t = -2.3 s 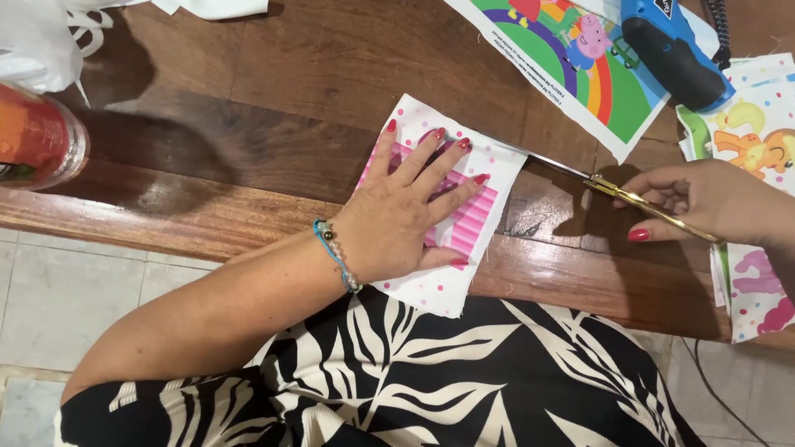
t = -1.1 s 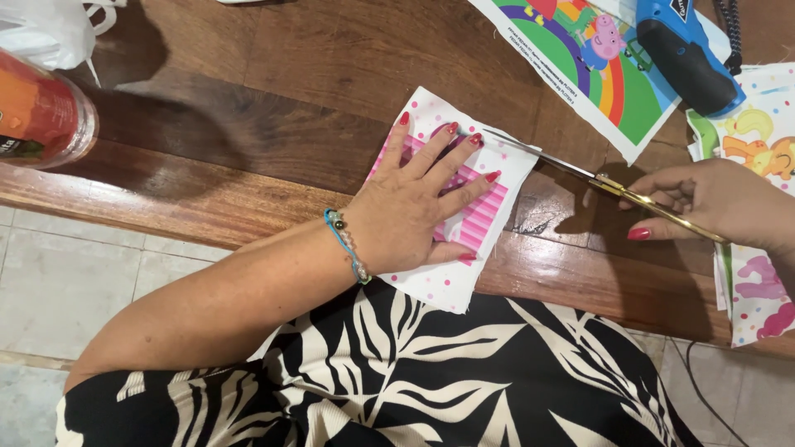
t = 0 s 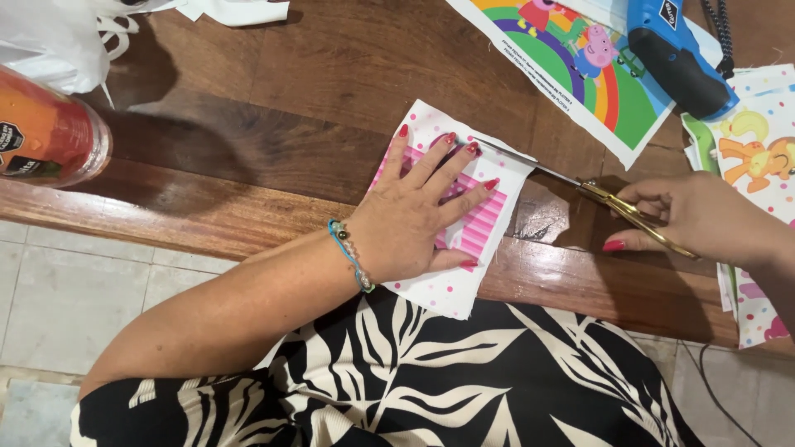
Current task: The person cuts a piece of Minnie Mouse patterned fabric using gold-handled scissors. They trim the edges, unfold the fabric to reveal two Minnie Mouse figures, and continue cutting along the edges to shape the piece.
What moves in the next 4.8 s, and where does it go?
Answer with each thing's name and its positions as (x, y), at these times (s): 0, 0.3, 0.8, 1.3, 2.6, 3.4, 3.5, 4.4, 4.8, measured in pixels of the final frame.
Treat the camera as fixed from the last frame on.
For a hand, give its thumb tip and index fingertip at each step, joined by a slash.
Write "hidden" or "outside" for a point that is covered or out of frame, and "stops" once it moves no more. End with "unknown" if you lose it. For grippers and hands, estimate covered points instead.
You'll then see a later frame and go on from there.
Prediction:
Minnie Mouse patterned fabric: (452, 211) (452, 212) (437, 211) (437, 212) (447, 227) (440, 236) (441, 236) (436, 236) (434, 236)
gold-handled scissors: (594, 191) (596, 192) (590, 184) (604, 194) (606, 208) (597, 212) stops
left hand: (478, 262)/(492, 189) (478, 262)/(492, 189) (426, 128)/(421, 120) (456, 141)/(487, 136) (441, 156)/(484, 135) (490, 185)/(503, 177) (490, 183)/(504, 174) (482, 198)/(496, 175) (482, 189)/(485, 179)
right hand: (609, 244)/(617, 212) (606, 246)/(619, 208) (605, 237)/(626, 201) (608, 256)/(627, 209) (608, 264)/(632, 225) (599, 274)/(616, 233) (601, 275)/(617, 228) (593, 266)/(609, 218) (597, 268)/(612, 224)

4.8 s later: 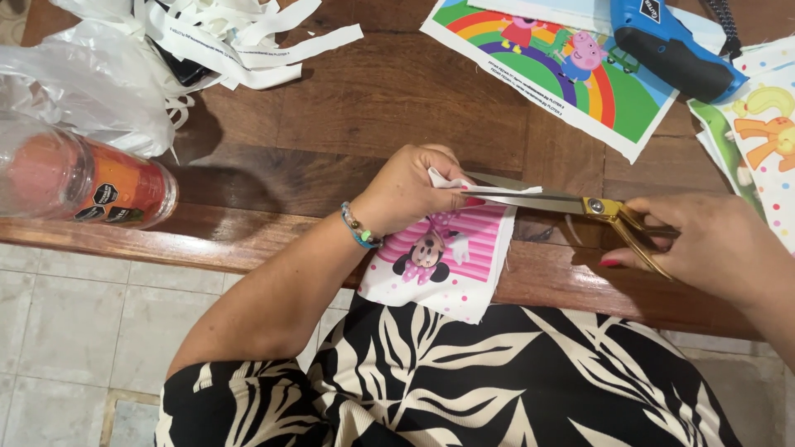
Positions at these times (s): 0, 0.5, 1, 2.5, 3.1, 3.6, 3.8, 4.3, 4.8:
Minnie Mouse patterned fabric: (441, 248) (439, 249) (439, 251) (437, 251) (435, 250) (428, 228) (426, 222) (426, 222) (442, 220)
gold-handled scissors: (596, 207) (594, 210) (590, 209) (561, 205) (580, 166) (580, 111) (582, 116) (585, 142) (582, 129)
thin white fabric trimming: hidden hidden hidden hidden (497, 156) (509, 148) (508, 144) hidden hidden
left hand: (474, 200)/(473, 191) (470, 206)/(469, 197) (467, 210)/(470, 198) (476, 196)/(469, 199) (468, 201)/(476, 188) (480, 178)/(481, 127) (512, 155)/(504, 136) outside (460, 222)/(465, 217)
right hand: (607, 267)/(619, 222) (605, 272)/(614, 221) (600, 270)/(611, 224) (571, 268)/(589, 221) (584, 229)/(601, 195) (569, 170)/(598, 129) (571, 174)/(596, 133) (580, 200)/(616, 137) (598, 185)/(606, 143)

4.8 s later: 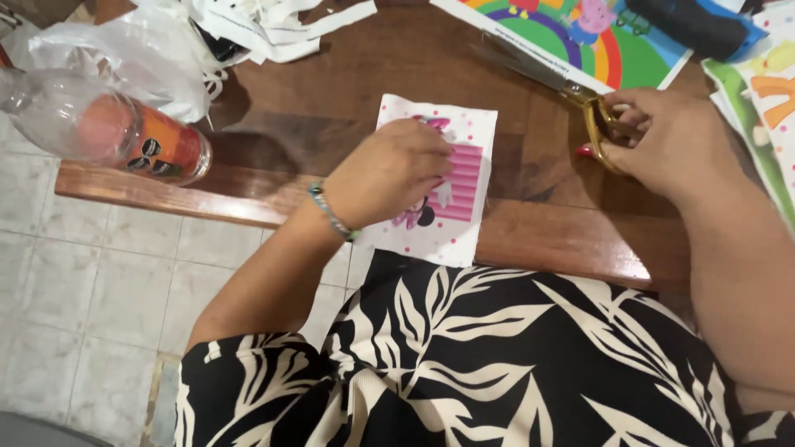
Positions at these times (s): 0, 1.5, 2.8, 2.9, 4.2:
Minnie Mouse patterned fabric: (437, 181) (422, 171) (465, 196) (464, 193) (463, 186)
gold-handled scissors: (578, 93) (573, 77) (608, 173) (585, 168) (565, 162)
left hand: (447, 177)/(453, 173) (451, 220)/(453, 217) (497, 150)/(490, 149) (496, 151)/(504, 146) (489, 121)/(504, 116)
right hand: (592, 149)/(603, 107) (594, 144)/(599, 96) (608, 256)/(629, 185) (586, 246)/(606, 175) (555, 232)/(585, 174)

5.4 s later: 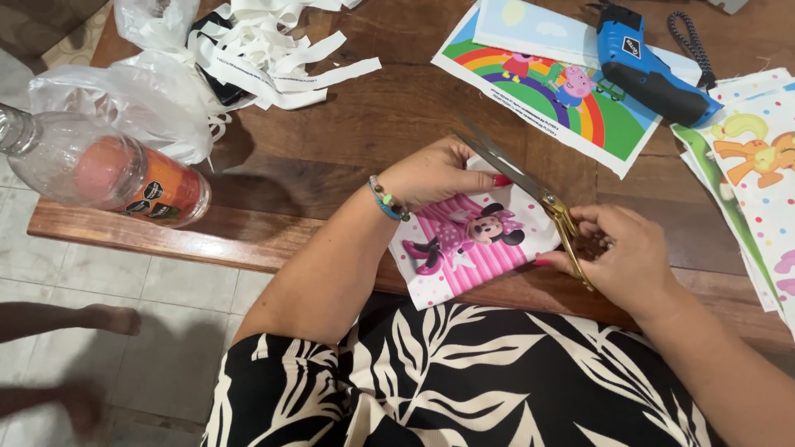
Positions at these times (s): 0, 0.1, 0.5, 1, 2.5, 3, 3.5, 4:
Minnie Mouse patterned fabric: (472, 233) (472, 234) (472, 234) (469, 242) (474, 227) (457, 237) (495, 202) (424, 219)
gold-handled scissors: (553, 204) (553, 201) (550, 201) (551, 175) (595, 142) (589, 155) stops
left hand: (499, 182)/(508, 184) (505, 181)/(492, 191) (504, 187)/(518, 181) (489, 207)/(486, 207) (438, 215)/(419, 201) (448, 246)/(449, 248) (364, 243)/(357, 238) (313, 209)/(312, 181)
right hand: (543, 267)/(570, 217) (545, 266)/(571, 220) (540, 267)/(565, 214) (562, 217)/(559, 205) (593, 188)/(594, 172) (483, 242)/(441, 202) (529, 121)/(527, 108) (555, 191)/(556, 172)

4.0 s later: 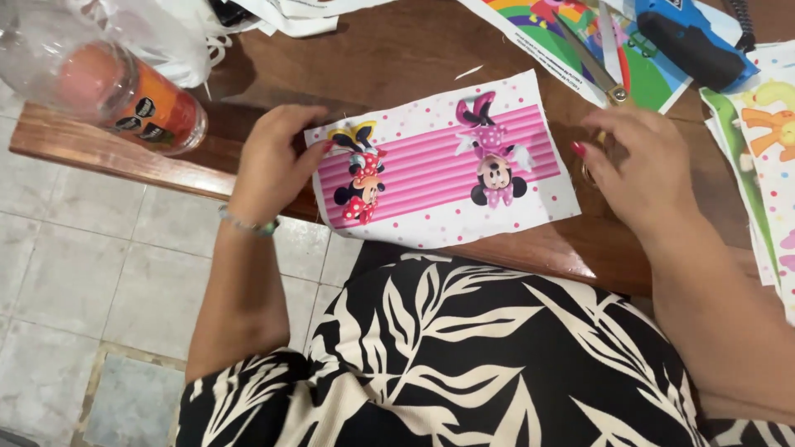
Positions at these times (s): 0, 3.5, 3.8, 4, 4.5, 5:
Minnie Mouse patterned fabric: (441, 164) outside (468, 99) (452, 129) stops
right hand: (582, 145)/(586, 124) outside (662, 44)/(678, 27) (587, 83)/(598, 67) (597, 85)/(591, 57) (603, 88)/(592, 65)

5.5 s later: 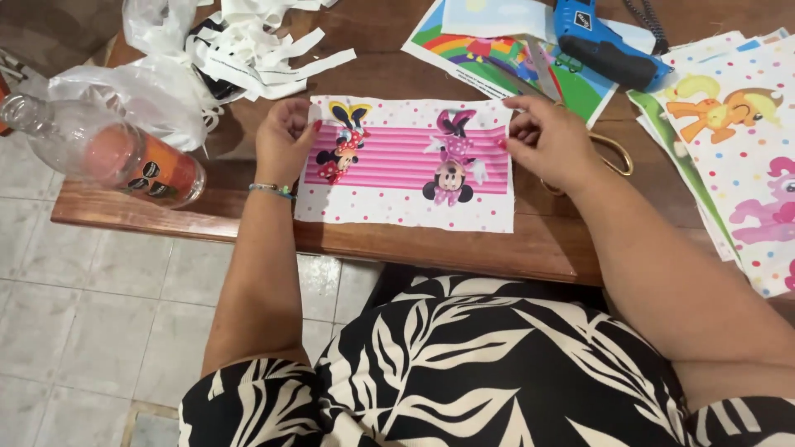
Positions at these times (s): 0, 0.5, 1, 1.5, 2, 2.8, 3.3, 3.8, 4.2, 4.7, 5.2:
Minnie Mouse patterned fabric: (406, 163) (384, 167) (360, 164) (361, 174) (364, 192) (371, 181) stops
gold-handled scissors: (559, 109) (559, 109) (559, 109) (553, 121) (599, 219) (603, 248) (562, 204) (537, 187) stops
left hand: (316, 128)/(310, 110) (304, 212)/(293, 177) (385, 242)/(381, 193) (399, 215)/(412, 198) (404, 251)/(409, 234) (403, 233)/(411, 222) (402, 239)/(412, 229) stops
right hand: (510, 146)/(508, 105) (433, 114)/(420, 97) (562, 156)/(567, 135) (564, 184)/(590, 154) (634, 306)/(637, 245) (654, 299)/(636, 279) (619, 247)/(611, 237) (585, 232)/(587, 214) (578, 231)/(584, 209) stops

